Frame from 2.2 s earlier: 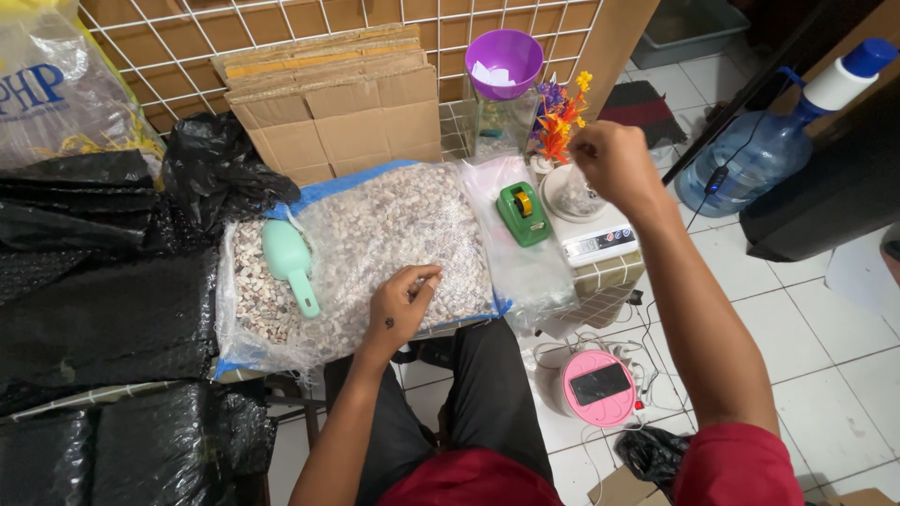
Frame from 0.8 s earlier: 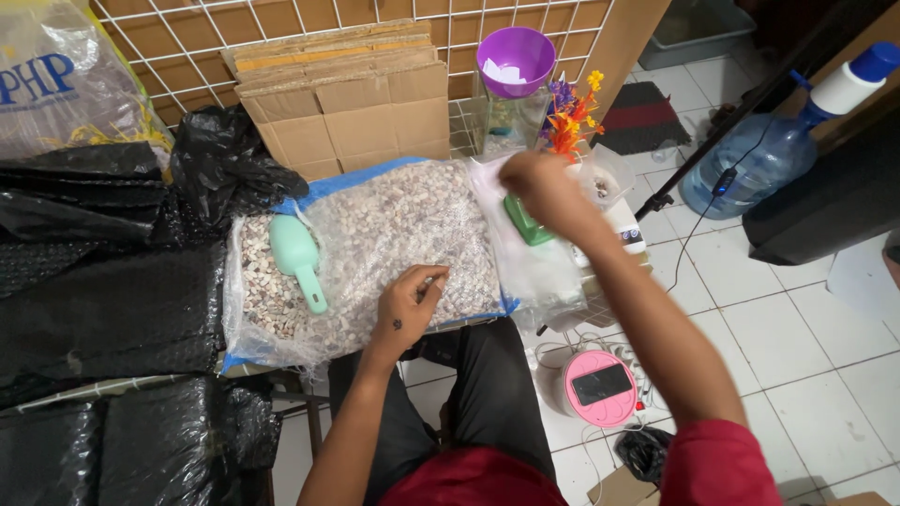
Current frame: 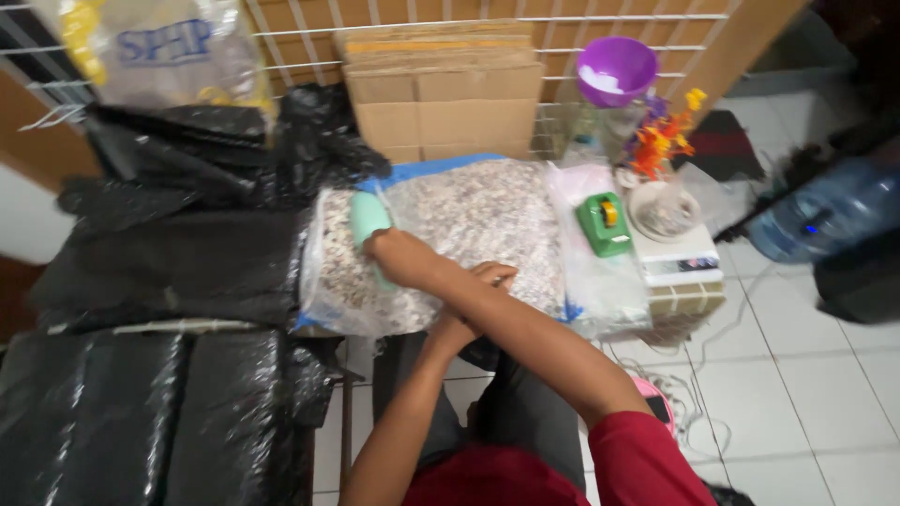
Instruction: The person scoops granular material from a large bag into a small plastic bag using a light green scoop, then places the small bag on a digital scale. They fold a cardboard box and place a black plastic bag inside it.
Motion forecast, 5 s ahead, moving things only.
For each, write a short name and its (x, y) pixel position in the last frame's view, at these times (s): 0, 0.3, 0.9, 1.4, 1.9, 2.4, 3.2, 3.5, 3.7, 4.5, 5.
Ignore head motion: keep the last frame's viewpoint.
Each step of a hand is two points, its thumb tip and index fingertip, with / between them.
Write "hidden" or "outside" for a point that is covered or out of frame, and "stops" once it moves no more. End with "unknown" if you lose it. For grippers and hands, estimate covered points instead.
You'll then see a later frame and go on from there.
left hand: (470, 296)/(470, 306) (459, 294)/(458, 302) (497, 305)/(489, 315) (496, 294)/(504, 290) (496, 295)/(504, 293) (497, 299)/(505, 296) (499, 297)/(506, 295) (498, 297)/(505, 294) (499, 298)/(506, 294) (479, 453)/(461, 453) (473, 452)/(454, 446)
right hand: (378, 256)/(372, 261) (359, 264)/(347, 261) (449, 236)/(445, 226) (466, 230)/(460, 227) (468, 228)/(465, 227) stops

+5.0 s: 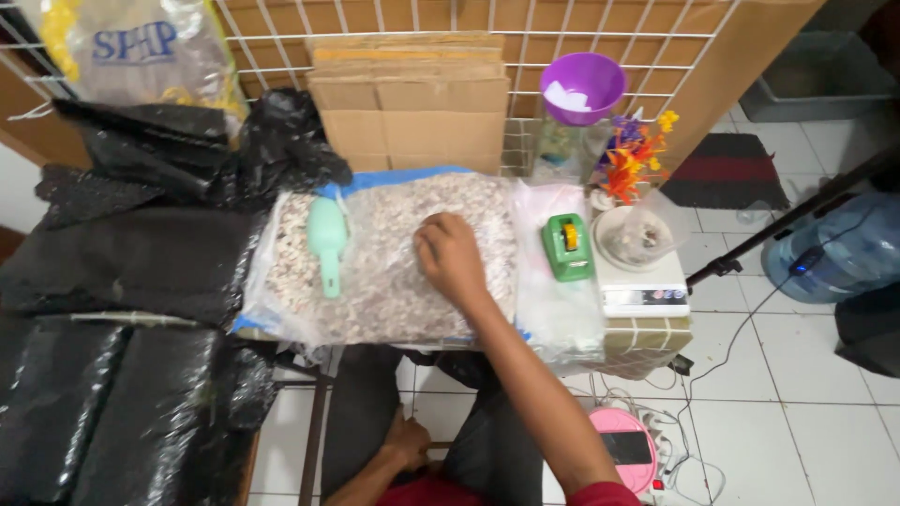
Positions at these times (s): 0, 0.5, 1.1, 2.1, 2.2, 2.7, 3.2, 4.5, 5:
small cardboard box: (412, 126) (412, 126) (412, 126) (412, 126) (412, 126) (412, 126) (412, 126) (407, 124) (393, 128)
left hand: (431, 465)/(413, 457) (429, 450)/(421, 451) (469, 388)/(465, 386) (465, 385)/(458, 401) (460, 384)/(459, 401) (427, 408)/(434, 411) (409, 325)/(415, 321) (419, 268)/(414, 257) (414, 268)/(416, 258)
right hand: (417, 237)/(418, 239) (417, 247)/(418, 246) (381, 237)/(382, 234) (400, 243)/(399, 239) (404, 242)/(402, 239) (412, 241)/(409, 240) (416, 244)/(412, 242) (446, 129)/(449, 103) (439, 103)/(448, 97)

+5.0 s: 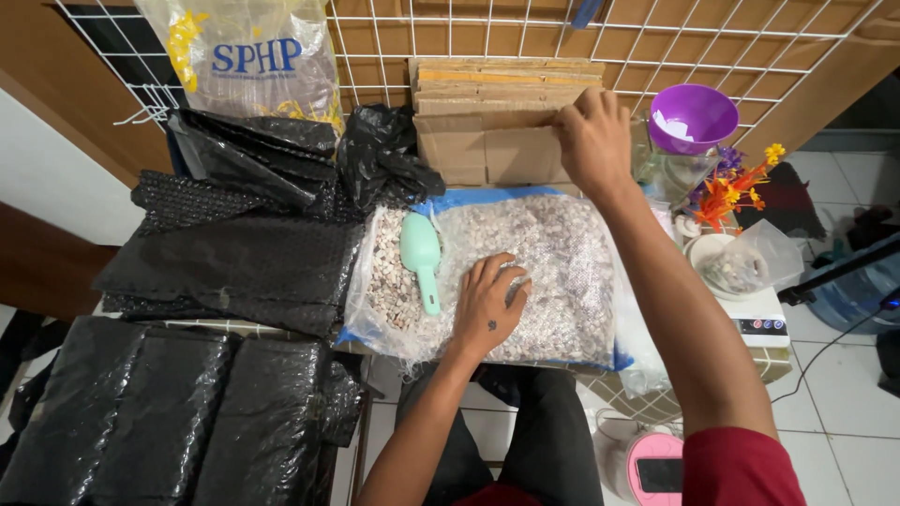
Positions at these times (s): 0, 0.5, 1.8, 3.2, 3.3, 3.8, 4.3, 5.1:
small cardboard box: (503, 148) (532, 165) (542, 214) (554, 222) (556, 220) (557, 223) (559, 229) (551, 222)
left hand: (527, 287)/(525, 277) (521, 283)/(525, 273) (479, 202)/(485, 180) (505, 154)/(501, 94) (503, 152)/(511, 90) (523, 146)/(528, 161) (552, 158)/(556, 142) (536, 127)/(535, 127)
right hand: (556, 126)/(565, 121) (592, 168)/(590, 146) (609, 222)/(613, 215) (563, 271)/(600, 234) (588, 260)/(603, 236) (613, 263)/(604, 189) (601, 256)/(594, 191) (568, 263)/(556, 228)

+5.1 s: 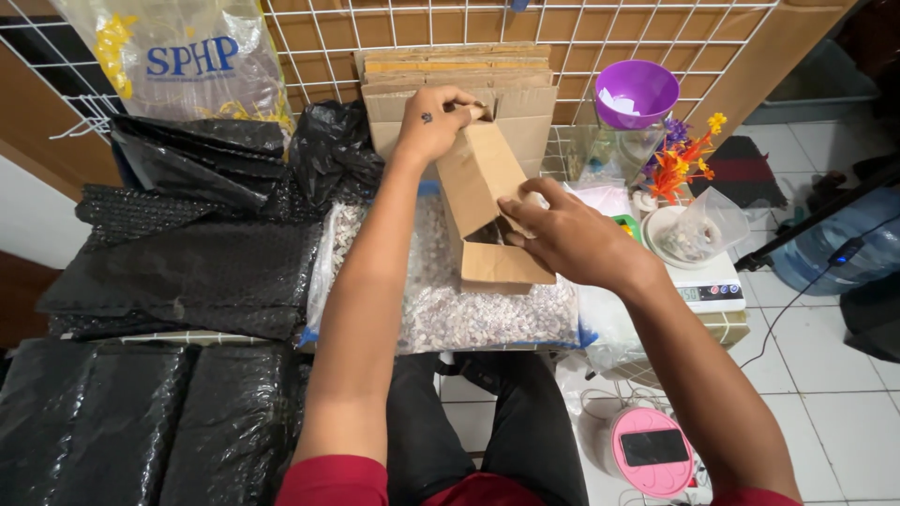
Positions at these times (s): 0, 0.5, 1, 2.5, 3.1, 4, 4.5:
small cardboard box: (492, 200) (493, 210) (493, 210) (482, 202) (496, 167) (508, 216) (489, 214)
left hand: (479, 109)/(478, 110) (479, 156)/(502, 134) (479, 210)/(493, 204) (490, 225)/(454, 180) (493, 216)/(456, 162) (417, 209)/(437, 196) (419, 213)/(439, 215)
right hand: (516, 240)/(502, 206) (507, 237)/(502, 197) (508, 225)/(513, 192) (512, 214)/(502, 198) (509, 221)/(545, 164) (572, 216)/(555, 215) (546, 225)/(538, 221)

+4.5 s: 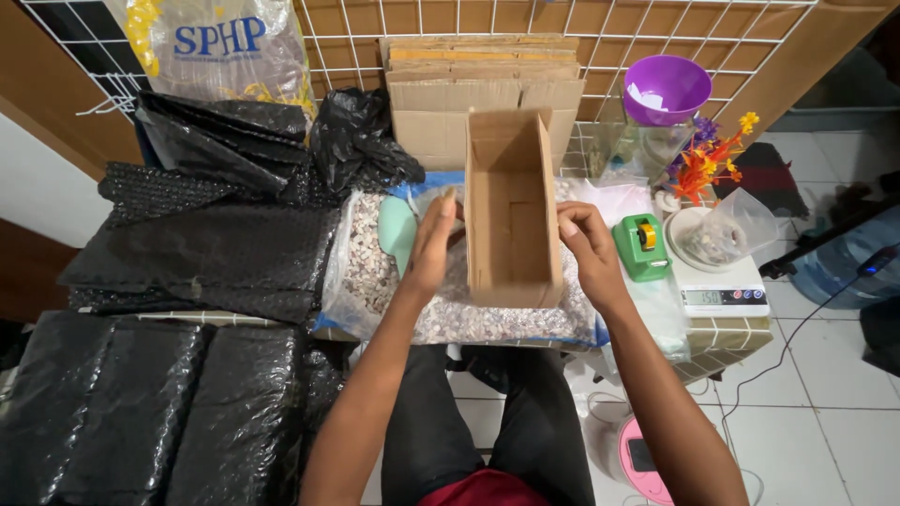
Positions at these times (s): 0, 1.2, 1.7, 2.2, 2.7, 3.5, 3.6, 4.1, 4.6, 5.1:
small cardboard box: (512, 208) (504, 209) (503, 213) (507, 228) (507, 243) (510, 246) (509, 246) (502, 244) (498, 234) (490, 225)
left hand: (443, 203)/(461, 207) (469, 231)/(455, 212) (538, 274)/(491, 210) (516, 309)/(485, 298) (531, 323)/(498, 247) (473, 236)/(480, 193) (470, 231)/(476, 192) (534, 312)/(504, 268) (534, 309)/(502, 241) (407, 190)/(391, 158)
right hand: (569, 222)/(560, 218) (555, 206)/(555, 191) (528, 195)/(528, 131) (508, 168)/(521, 159) (508, 171)/(531, 161) (505, 168)/(525, 162) (506, 168)/(524, 163) (508, 165)/(525, 163) (505, 181)/(531, 146) (509, 175)/(523, 122)

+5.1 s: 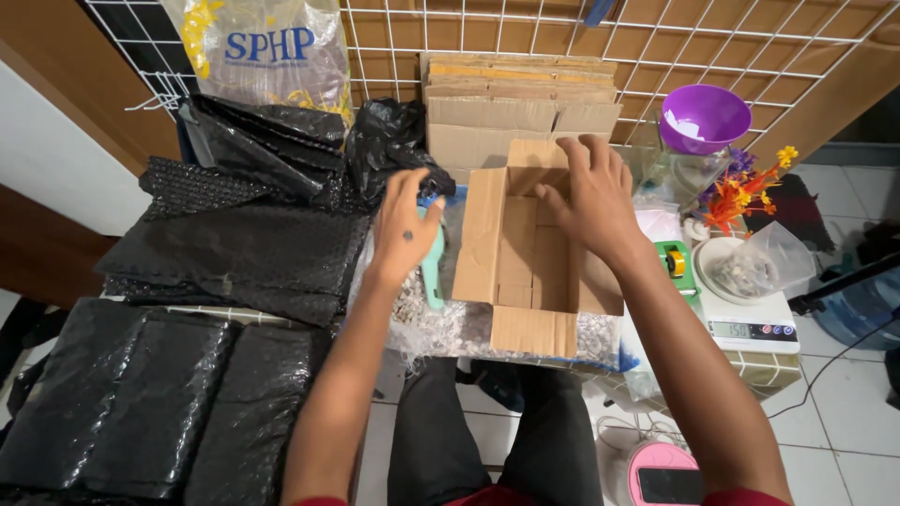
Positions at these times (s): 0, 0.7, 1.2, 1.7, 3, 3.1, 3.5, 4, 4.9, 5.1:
small cardboard box: (536, 249) (558, 272) stops
black plastic bag: (408, 164) (425, 141) (530, 209) (534, 245) (510, 235) (507, 233) (529, 233) (538, 235) (564, 240) (567, 241)
left hand: (440, 204)/(426, 171) (458, 165)/(453, 157) (504, 235)/(506, 210) (487, 223)/(485, 204) (438, 206)/(442, 190) (438, 199)/(445, 186) (494, 259)/(483, 188) (457, 203)/(467, 194) (540, 290)/(512, 250) (508, 276)/(510, 245)
right hand: (544, 196)/(561, 145) (535, 181)/(527, 159) (572, 211)/(558, 190) (609, 206)/(599, 205) (557, 284)/(571, 200) (547, 273)/(563, 205) (612, 206)/(615, 191) (647, 183)/(639, 169) (691, 146)/(691, 132) (692, 150)/(691, 136)

